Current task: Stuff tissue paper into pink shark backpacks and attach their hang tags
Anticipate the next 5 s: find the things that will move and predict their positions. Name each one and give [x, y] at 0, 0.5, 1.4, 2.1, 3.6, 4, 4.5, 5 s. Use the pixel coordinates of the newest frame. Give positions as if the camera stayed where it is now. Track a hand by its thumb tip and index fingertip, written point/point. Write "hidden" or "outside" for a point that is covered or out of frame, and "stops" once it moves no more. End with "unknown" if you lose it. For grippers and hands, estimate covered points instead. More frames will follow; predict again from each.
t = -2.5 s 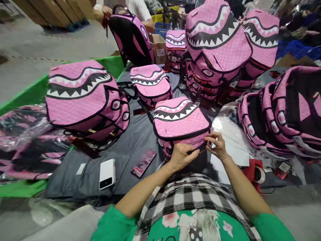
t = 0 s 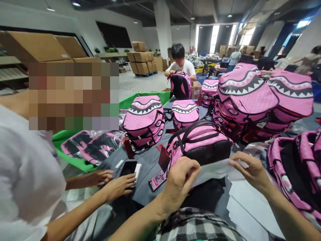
pink shark backpack: [200, 153] [200, 153] [198, 162] [208, 166] [209, 186] [211, 188] [217, 183] [218, 183]
white tissue paper sheet: [213, 171] [200, 136] [194, 144] [224, 167] [220, 196] [221, 202] [219, 174] [221, 172]
left hand: [197, 168]/[198, 172] [181, 128]/[177, 131] [180, 136]/[179, 131] [215, 158]/[208, 151] [210, 200]/[204, 188] [207, 194]/[202, 192] [200, 171]/[197, 173] [199, 171]/[202, 169]
right hand: [230, 163]/[230, 165] [198, 118]/[206, 119] [204, 134]/[202, 129] [231, 154]/[221, 134] [242, 197]/[242, 190] [253, 202]/[249, 190] [236, 176]/[243, 178] [236, 179]/[245, 176]

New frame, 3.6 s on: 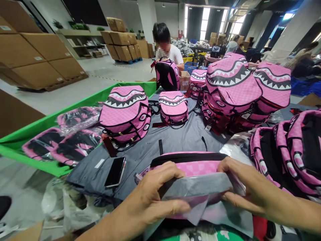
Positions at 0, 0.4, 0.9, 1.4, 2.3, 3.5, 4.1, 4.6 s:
pink shark backpack: [191, 184] [192, 188] [199, 182] [201, 185] [199, 198] [188, 195] [187, 205] [185, 208]
white tissue paper sheet: [201, 195] [200, 203] [201, 171] [203, 169] [199, 191] [192, 209] [187, 206] [187, 214]
left hand: [188, 204]/[183, 189] [185, 197]/[180, 194] [182, 170]/[177, 173] [180, 170]/[183, 168] [170, 183]/[175, 185] [165, 196]/[167, 197] [179, 182]/[163, 199] [180, 195]/[175, 200]
right hand: [223, 193]/[223, 185] [232, 200]/[231, 184] [219, 172]/[226, 173] [218, 175]/[227, 170] [233, 192]/[226, 193] [207, 192]/[209, 197] [207, 191]/[213, 199] [211, 209]/[224, 215]

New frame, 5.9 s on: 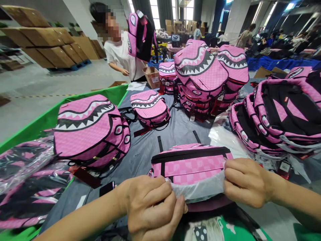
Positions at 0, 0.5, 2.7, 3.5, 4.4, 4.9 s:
pink shark backpack: [192, 177] [195, 177] [214, 169] [177, 187] [189, 184] [186, 159]
white tissue paper sheet: [200, 189] [193, 177] [192, 127] [189, 134] [193, 134] [179, 130]
left hand: [182, 196]/[179, 203] [212, 142]/[202, 153] [204, 136]/[188, 139] [206, 135]/[196, 141] [203, 123]/[192, 118] [164, 152]/[170, 138]
right hand: [224, 181]/[231, 189] [225, 174]/[232, 181] [237, 173]/[236, 183] [195, 134]/[200, 140] [193, 129]/[199, 136] [183, 183]/[188, 167]

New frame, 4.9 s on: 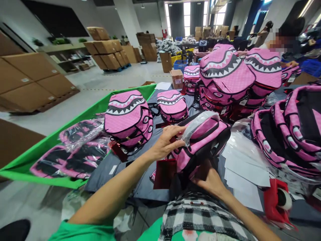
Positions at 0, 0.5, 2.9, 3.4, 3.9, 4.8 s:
pink shark backpack: [201, 149] [201, 132] hidden [199, 130] stops
white tissue paper sheet: [198, 123] [195, 108] stops
white tissue paper sheet: hidden hidden hidden [217, 162] [206, 178] [194, 137]
left hand: [184, 138]/[188, 130] [203, 119]/[195, 118] unknown
right hand: [194, 173]/[199, 162] [202, 144]/[204, 135] unknown

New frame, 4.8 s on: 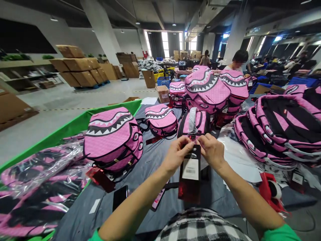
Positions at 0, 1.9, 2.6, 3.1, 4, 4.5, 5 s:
white tissue paper sheet: [195, 144] [193, 159] [189, 160] [186, 155] [191, 148] [193, 144] [189, 154]
left hand: [198, 142]/[192, 147] [186, 129]/[183, 135] [185, 127]/[181, 133] [187, 131]/[181, 137] [185, 137]/[186, 135] [187, 137]/[188, 136] [194, 130]/[191, 139]
right hand: [197, 140]/[198, 143] [198, 134]/[205, 141] [192, 128]/[199, 134] [190, 134]/[182, 136] [190, 133]/[186, 133] [188, 130]/[185, 131] [196, 133]/[192, 136]

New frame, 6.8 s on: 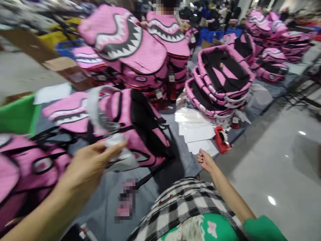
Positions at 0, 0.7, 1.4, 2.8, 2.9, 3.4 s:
pink shark backpack: [131, 129] [131, 129] [131, 129] [131, 117] [133, 117] [155, 148]
white tissue paper sheet: [99, 112] [99, 112] [99, 112] [123, 125] [136, 134] hidden
white tissue paper sheet: [120, 153] [113, 156] [116, 161] [157, 140] [166, 135] [186, 157]
left hand: [131, 141]/[125, 149] [113, 143]/[118, 147] [107, 137]/[116, 145] [75, 112]/[86, 123] [95, 138]/[100, 151] [181, 180]/[179, 182]
right hand: [200, 143]/[202, 150] [119, 134]/[126, 138] [123, 141]/[121, 140] [169, 143]/[167, 140] [179, 133]/[176, 129] [158, 142]/[156, 138]

